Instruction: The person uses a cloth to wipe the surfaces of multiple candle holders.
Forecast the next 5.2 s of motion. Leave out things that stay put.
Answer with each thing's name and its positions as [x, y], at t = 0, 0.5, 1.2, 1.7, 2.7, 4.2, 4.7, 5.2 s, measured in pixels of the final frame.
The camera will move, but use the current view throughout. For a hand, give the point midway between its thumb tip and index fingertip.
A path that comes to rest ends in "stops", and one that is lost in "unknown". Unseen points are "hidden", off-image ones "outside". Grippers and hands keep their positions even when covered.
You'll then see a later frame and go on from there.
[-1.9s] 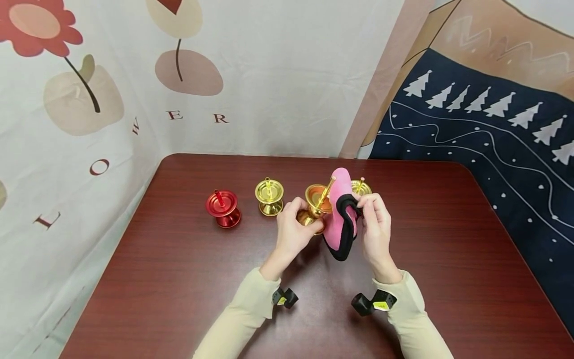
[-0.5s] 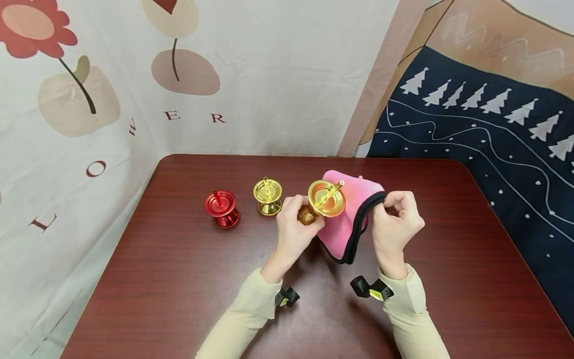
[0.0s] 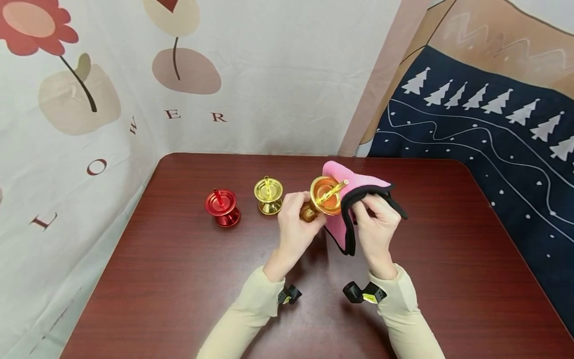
pink cloth with black trim: [352, 199] [355, 194] [363, 193] [351, 198] [351, 199] [339, 217] [340, 218] [332, 214]
gold candle holder: [322, 202] [325, 205] [328, 210] [321, 203] [317, 201] [316, 198] [312, 196] [308, 196]
left hand: [312, 206] [316, 210] [315, 215] [310, 209] [308, 209] [307, 205] [304, 204] [300, 203]
right hand: [346, 198] [337, 202] [362, 189] [334, 198] [339, 200] [342, 192] [348, 190] [329, 200]

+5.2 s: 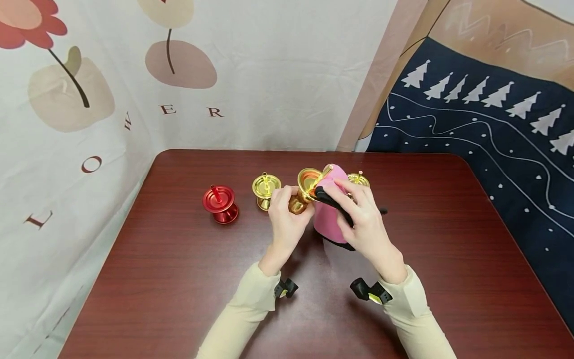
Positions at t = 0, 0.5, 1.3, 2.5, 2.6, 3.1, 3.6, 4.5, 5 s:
pink cloth with black trim: [331, 211] [342, 214] [338, 244] [348, 219] [350, 220] [341, 241] [333, 231] [321, 239] [322, 243]
gold candle holder: [307, 192] [310, 197] [312, 195] [318, 215] [319, 214] [313, 199] [307, 197] [311, 192] [317, 192]
left hand: [299, 200] [301, 201] [297, 202] [308, 224] [308, 222] [301, 207] [299, 203] [304, 199] [307, 200]
right hand: [328, 197] [340, 189] [331, 203] [340, 196] [341, 195] [333, 207] [330, 202] [325, 198] [325, 199]

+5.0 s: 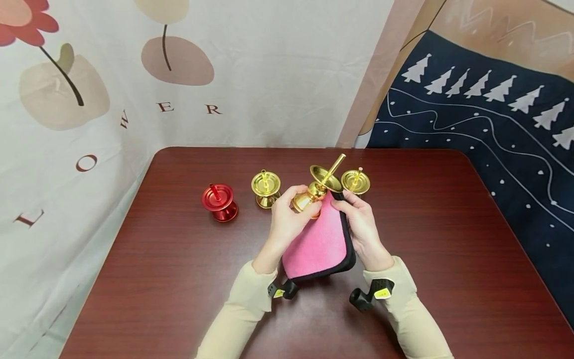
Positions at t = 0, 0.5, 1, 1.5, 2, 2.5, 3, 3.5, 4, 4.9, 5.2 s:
pink cloth with black trim: [322, 241] [323, 241] [327, 235] [324, 234] [326, 222] [325, 224] [325, 215] [317, 239] [313, 245] [330, 225] [330, 222]
gold candle holder: [317, 190] [322, 186] [323, 181] [322, 177] [317, 177] [313, 177] [313, 179] [309, 178] [316, 179] [317, 185] [313, 180]
left hand: [307, 198] [303, 200] [304, 197] [303, 193] [297, 192] [293, 193] [290, 194] [285, 191] [291, 190] [299, 200] [295, 196]
right hand: [325, 198] [330, 196] [333, 194] [328, 195] [320, 194] [322, 197] [318, 204] [317, 201] [315, 200] [314, 194] [315, 198]

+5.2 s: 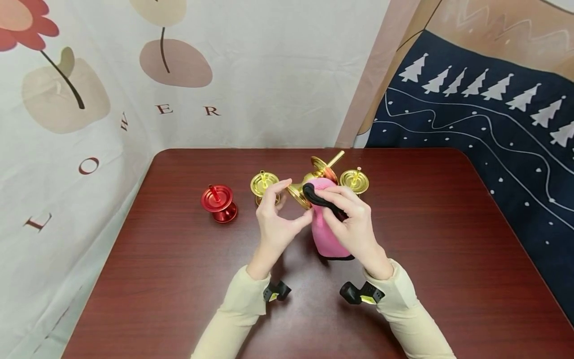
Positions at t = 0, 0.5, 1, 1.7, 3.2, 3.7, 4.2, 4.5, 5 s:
pink cloth with black trim: [328, 221] [322, 233] [325, 230] [328, 228] [346, 235] [352, 240] stops
left hand: [293, 196] [287, 191] [295, 195] [300, 199] [306, 184] [306, 185] [305, 188] stops
right hand: [313, 198] [316, 201] [321, 196] [322, 197] [347, 204] [353, 209] stops

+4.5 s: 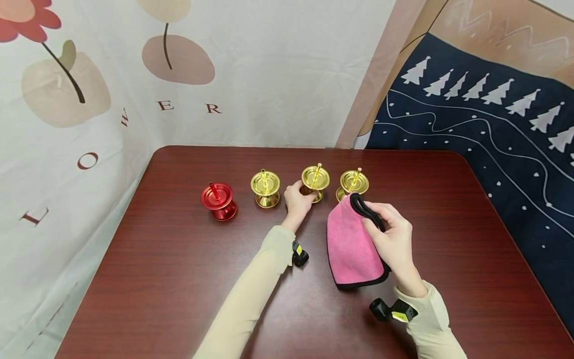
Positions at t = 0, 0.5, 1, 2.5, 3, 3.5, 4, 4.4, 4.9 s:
pink cloth with black trim: [354, 244] [352, 244] [350, 244] [345, 240] [344, 241] [345, 241] [343, 236] [339, 229] [329, 217]
gold candle holder: [265, 188] [265, 188] [265, 188] [265, 188] [266, 189] [265, 188] [267, 191] [270, 194] [280, 203]
left hand: [305, 189] [305, 192] [298, 193] [257, 197] [258, 197] [259, 197] [259, 198] [261, 203] [269, 212]
right hand: [356, 212] [356, 213] [353, 215] [347, 212] [347, 211] [348, 213] [350, 210] [351, 206] [347, 197]

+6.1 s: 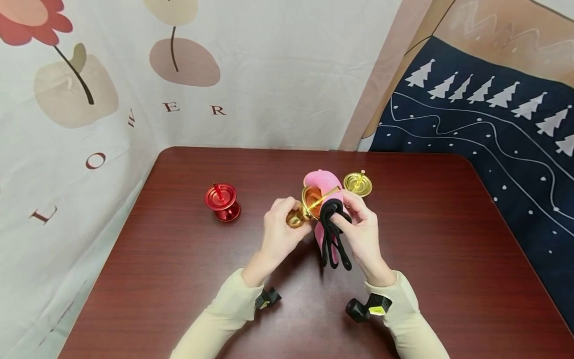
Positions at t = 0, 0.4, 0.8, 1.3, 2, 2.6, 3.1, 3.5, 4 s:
gold candle holder: [307, 209] [311, 213] [312, 211] [317, 210] [309, 207] [305, 204] [309, 205] [298, 201] [297, 195]
left hand: [298, 218] [301, 220] [302, 218] [305, 218] [299, 216] [294, 214] [296, 215] [288, 208] [288, 203]
right hand: [325, 206] [327, 209] [330, 200] [343, 193] [329, 203] [332, 201] [337, 193] [342, 189] [328, 201]

